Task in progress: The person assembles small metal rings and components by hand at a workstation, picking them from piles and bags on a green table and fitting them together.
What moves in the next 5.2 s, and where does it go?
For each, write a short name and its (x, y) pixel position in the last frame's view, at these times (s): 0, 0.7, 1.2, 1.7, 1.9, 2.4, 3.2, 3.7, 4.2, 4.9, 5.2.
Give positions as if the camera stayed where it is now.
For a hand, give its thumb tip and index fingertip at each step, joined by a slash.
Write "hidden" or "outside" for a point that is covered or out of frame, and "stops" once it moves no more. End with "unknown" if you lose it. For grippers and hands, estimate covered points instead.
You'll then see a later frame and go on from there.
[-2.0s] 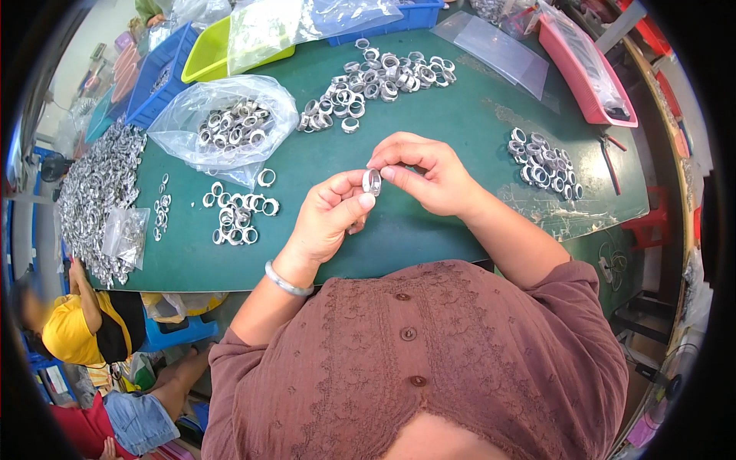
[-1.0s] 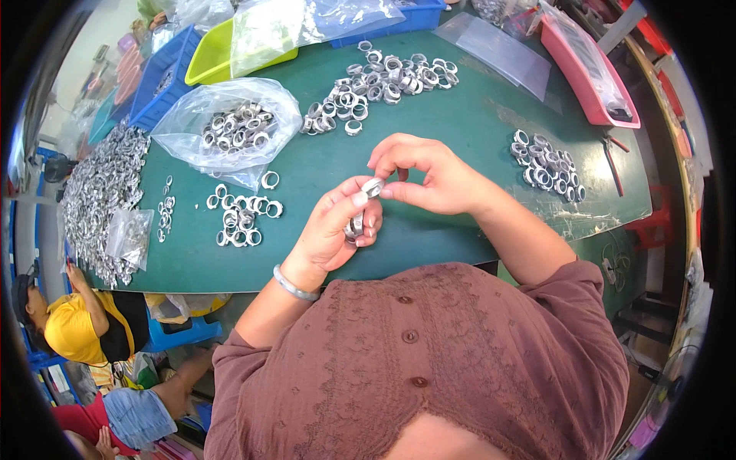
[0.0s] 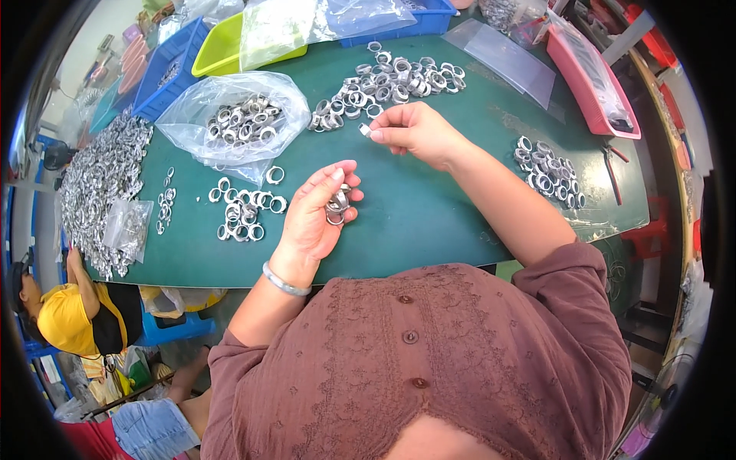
bunch of silver metal rings: (337, 205) (349, 187) (355, 193) (361, 218) (360, 219) (347, 203) (357, 209) (318, 195) (276, 215) (272, 242) (273, 240)
silver metal ring: (366, 131) (377, 172) (388, 173) (378, 181) (377, 181) hidden hidden hidden hidden hidden hidden
silver metal ring: (374, 110) (374, 110) (374, 110) (374, 110) (374, 110) (374, 128) (382, 173) (349, 178) (285, 203) (270, 232) (262, 226)
silver metal ring: hidden hidden hidden hidden hidden (367, 102) (367, 102) (367, 102) (360, 104) (340, 159) (339, 176)
left hand: (334, 168)/(350, 165) (378, 181)/(372, 163) (384, 190)/(377, 163) (371, 188)/(385, 171) (368, 188)/(384, 171) (337, 167)/(360, 168) (365, 172)/(378, 163) (341, 190)/(337, 173) (290, 214)/(285, 193) (286, 235)/(280, 222) (285, 232)/(274, 213)
right hand: (373, 137)/(372, 135) (392, 182)/(383, 175) (396, 189)/(393, 179) (402, 158)/(398, 133) (394, 130)/(384, 110) (379, 141)/(377, 133) (395, 182)/(394, 169) (397, 170)/(396, 166) (370, 107)/(365, 102) (359, 166)/(354, 159) (362, 183)/(356, 176)

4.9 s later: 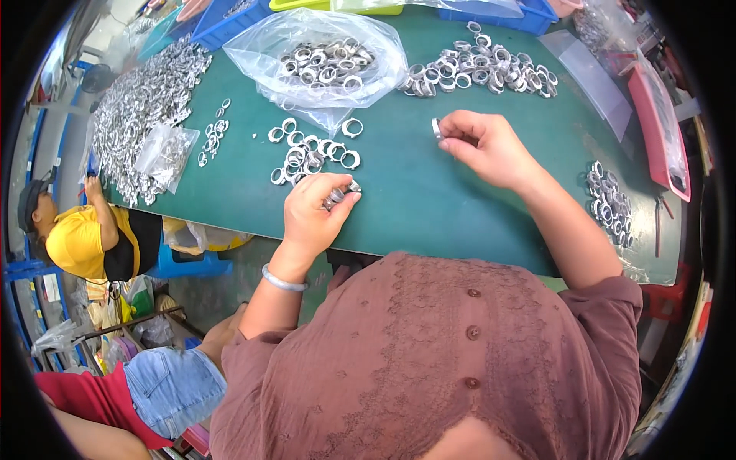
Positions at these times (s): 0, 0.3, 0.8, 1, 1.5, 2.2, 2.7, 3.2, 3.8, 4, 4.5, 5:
bunch of silver metal rings: (333, 198) (335, 195) (336, 192) (332, 193) (409, 180) (546, 211) (547, 210) (561, 216) stops
silver metal ring: (354, 186) (350, 178) (350, 177) (353, 178) (455, 177) (582, 229) (582, 226) (593, 227) stops
silver metal ring: (437, 129) (436, 147) (448, 151) (455, 156) (540, 185) (605, 229) (603, 224) (611, 227) (617, 236) stops
left hand: (350, 193)/(348, 178) (349, 190)/(344, 167) (349, 188)/(345, 165) (353, 191)/(348, 169) (437, 196)/(439, 163) (556, 235)/(569, 214) (558, 233)/(568, 213) (571, 231)/(583, 215) (573, 229)/(584, 213) (574, 229)/(587, 214) (576, 231)/(588, 217) (570, 234)/(581, 218)
right hand: (447, 142)/(443, 134) (448, 160)/(443, 151) (460, 166)/(454, 156) (466, 172)/(460, 162) (531, 200)/(529, 192) (575, 228)/(580, 226) (576, 223)/(580, 220) (587, 222)/(588, 221) (589, 232)/(594, 230) stops

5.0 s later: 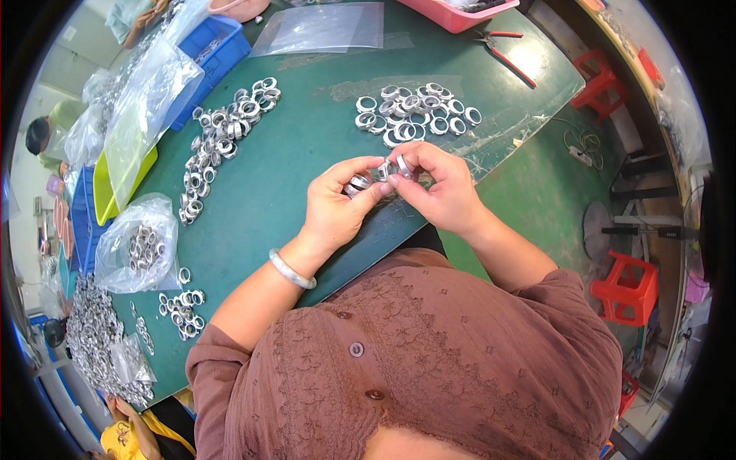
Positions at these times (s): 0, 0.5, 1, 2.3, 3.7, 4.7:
bunch of silver metal rings: (357, 185) (192, 220) hidden hidden hidden hidden
silver metal ring: (404, 167) (351, 172) (290, 180) (242, 233) (248, 255) (228, 249)
left hand: (386, 191)/(382, 167) (213, 208)/(199, 195) (142, 234)/(126, 226) (242, 247)/(239, 241) (247, 262)/(257, 259) (229, 261)/(230, 238)
right hand: (397, 177)/(401, 170) (426, 138)/(430, 128) (298, 205)/(289, 187) (260, 234)/(260, 233) (258, 259)/(260, 256) (240, 256)/(236, 257)

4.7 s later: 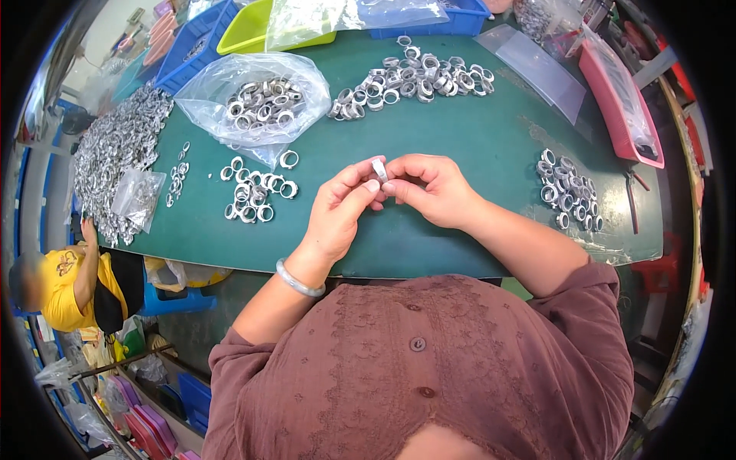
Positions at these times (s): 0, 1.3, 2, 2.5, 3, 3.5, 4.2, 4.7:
silver metal ring: (379, 170) (382, 170) (379, 172) (383, 177) (387, 176) (388, 179) (367, 182) hidden
left hand: (373, 181)/(384, 162) (378, 185)/(374, 154) (363, 171)/(383, 167) (384, 193)/(384, 172) (389, 193)/(381, 178) (393, 196)/(384, 160) (368, 194)/(358, 170) (282, 204)/(275, 181)
right hand: (389, 186)/(381, 183) (392, 183)/(387, 178) (393, 185)/(386, 157) (397, 182)/(388, 136) (396, 181)/(388, 159) (396, 181)/(387, 164) (399, 176)/(395, 162) (413, 105)/(405, 104)

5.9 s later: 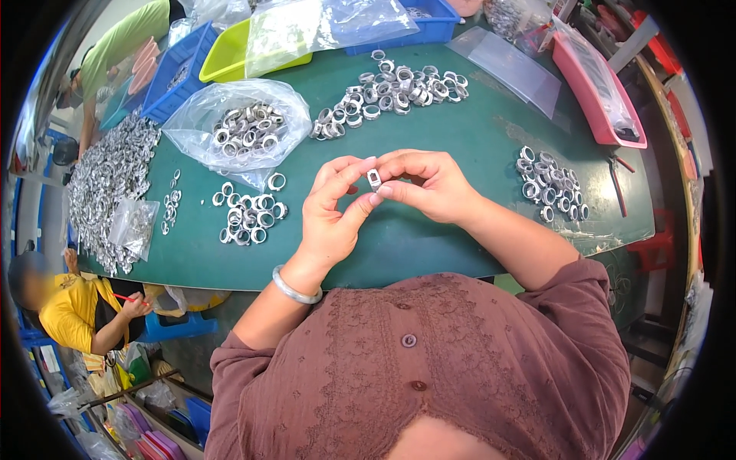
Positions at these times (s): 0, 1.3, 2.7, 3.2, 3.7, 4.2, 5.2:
silver metal ring: hidden (436, 89) (389, 143) hidden hidden hidden hidden
silver metal ring: hidden hidden hidden (405, 144) (405, 144) (384, 143) (382, 148)
left hand: (373, 196)/(372, 162) (402, 159)/(402, 148) (388, 160)/(387, 128) (378, 153)/(377, 136) (375, 152)/(376, 141) (390, 161)/(388, 130) (381, 147)/(392, 138)
right hand: (386, 190)/(378, 183) (446, 107)/(440, 92) (396, 148)/(387, 147) (541, 159)/(545, 156) (422, 157)/(418, 144) (396, 151)/(389, 148) (397, 162)/(390, 155)

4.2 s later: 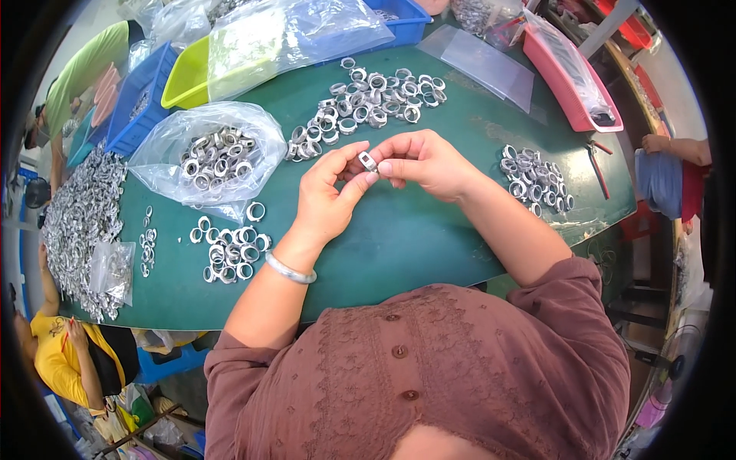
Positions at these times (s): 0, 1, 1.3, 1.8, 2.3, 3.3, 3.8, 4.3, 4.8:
silver metal ring: (367, 161) (365, 167) (367, 165) (372, 165) (370, 165) (338, 171) (340, 180) stops
silver metal ring: (361, 114) (361, 114) (361, 114) (361, 114) (361, 114) (376, 122) (369, 159) stops
left hand: (373, 178)/(367, 146) (362, 164)/(372, 153) (375, 181)/(368, 149) (371, 175)/(373, 156) (365, 182)/(371, 145) (362, 172)/(363, 152) (371, 175)/(367, 150) stops
right hand: (379, 167)/(370, 165) (380, 179)/(372, 172) (381, 176)/(371, 172) (381, 181)/(376, 173) (398, 152)/(394, 139) (379, 132)/(378, 128) (376, 154)/(370, 165) (378, 169)/(368, 170) (379, 170)/(369, 167)

